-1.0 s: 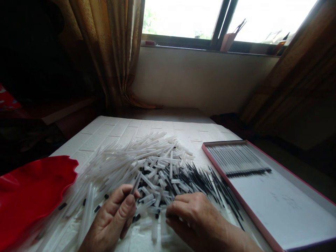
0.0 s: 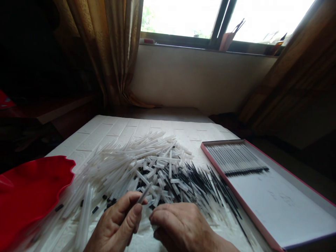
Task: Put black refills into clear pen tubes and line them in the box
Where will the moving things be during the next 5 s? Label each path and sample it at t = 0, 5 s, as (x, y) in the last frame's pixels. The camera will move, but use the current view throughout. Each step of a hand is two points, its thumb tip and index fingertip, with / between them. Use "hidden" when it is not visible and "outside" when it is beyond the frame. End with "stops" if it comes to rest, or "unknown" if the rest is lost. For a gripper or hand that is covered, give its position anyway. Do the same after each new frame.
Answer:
clear pen tube: (141, 200) (217, 160)
right hand: (152, 227)/(153, 228) (221, 158)/(206, 159)

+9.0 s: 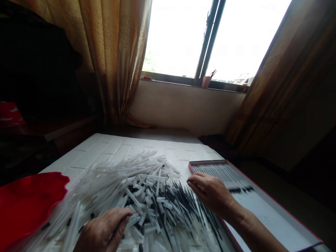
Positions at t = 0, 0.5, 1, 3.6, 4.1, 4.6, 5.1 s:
clear pen tube: hidden hidden hidden hidden hidden (128, 214) (138, 214)
left hand: (126, 225)/(131, 214) (115, 206)/(120, 202) (79, 186)/(86, 182) unknown
right hand: (189, 182)/(188, 187) (166, 194)/(154, 195) (170, 195)/(159, 198) unknown

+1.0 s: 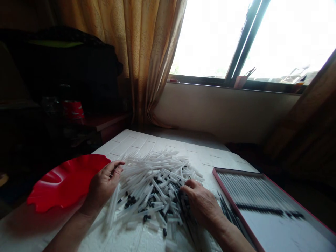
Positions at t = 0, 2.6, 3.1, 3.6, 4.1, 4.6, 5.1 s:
clear pen tube: hidden hidden hidden (157, 197) (165, 199) (157, 190) (158, 197)

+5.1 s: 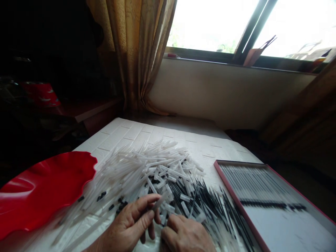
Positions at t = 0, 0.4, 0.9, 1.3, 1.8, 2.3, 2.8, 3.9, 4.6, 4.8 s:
clear pen tube: (154, 208) (160, 216) (163, 218) (164, 221) (167, 226) (166, 223) (170, 227) (167, 224) (169, 229) (169, 225)
left hand: (154, 214)/(163, 201) (159, 223)/(168, 212) (161, 224)/(170, 214) (162, 224)/(172, 218) (163, 232)/(173, 227) (160, 229)/(172, 222) (162, 231)/(172, 225) (160, 229)/(172, 223) (161, 234)/(172, 228) (161, 231)/(173, 224)
right hand: (164, 229)/(168, 240) (185, 205)/(179, 205) (183, 213)/(176, 214) (181, 218)/(174, 218) (178, 216)/(189, 243) (186, 220)/(185, 227) (183, 212)/(191, 237) (182, 221)/(177, 217) (179, 220)/(192, 245) (181, 218)/(185, 233)

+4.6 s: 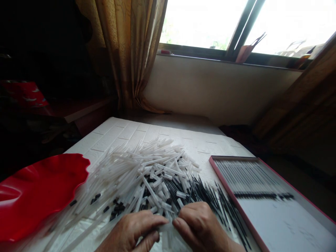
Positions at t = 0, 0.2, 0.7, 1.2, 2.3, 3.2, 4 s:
clear pen tube: (165, 226) (165, 222) (163, 221) (165, 225) (164, 222) (147, 219) (142, 222)
left hand: (157, 232)/(168, 224) (157, 228)/(168, 221) (155, 227)/(165, 217) (156, 232)/(167, 225) (154, 231)/(167, 220) (147, 198)/(150, 199) (152, 204)/(155, 201)
right hand: (175, 217)/(188, 239) (177, 215)/(181, 228) (179, 217)/(180, 227) (175, 216)/(184, 235) (174, 222)/(172, 222) outside (191, 197)/(188, 202)

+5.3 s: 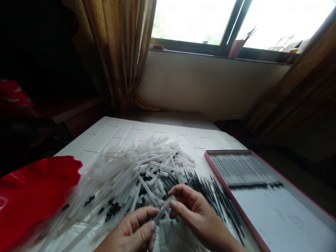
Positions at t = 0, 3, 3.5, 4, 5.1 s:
clear pen tube: (159, 216) (196, 200) (176, 203) (174, 220) (182, 216)
clear pen cap: (170, 201) (213, 172) (197, 184) (198, 199) (208, 202)
right hand: (167, 203)/(168, 200) (203, 181)/(196, 188) (185, 193)/(180, 194) (180, 215)/(173, 211) (190, 212)/(184, 207)

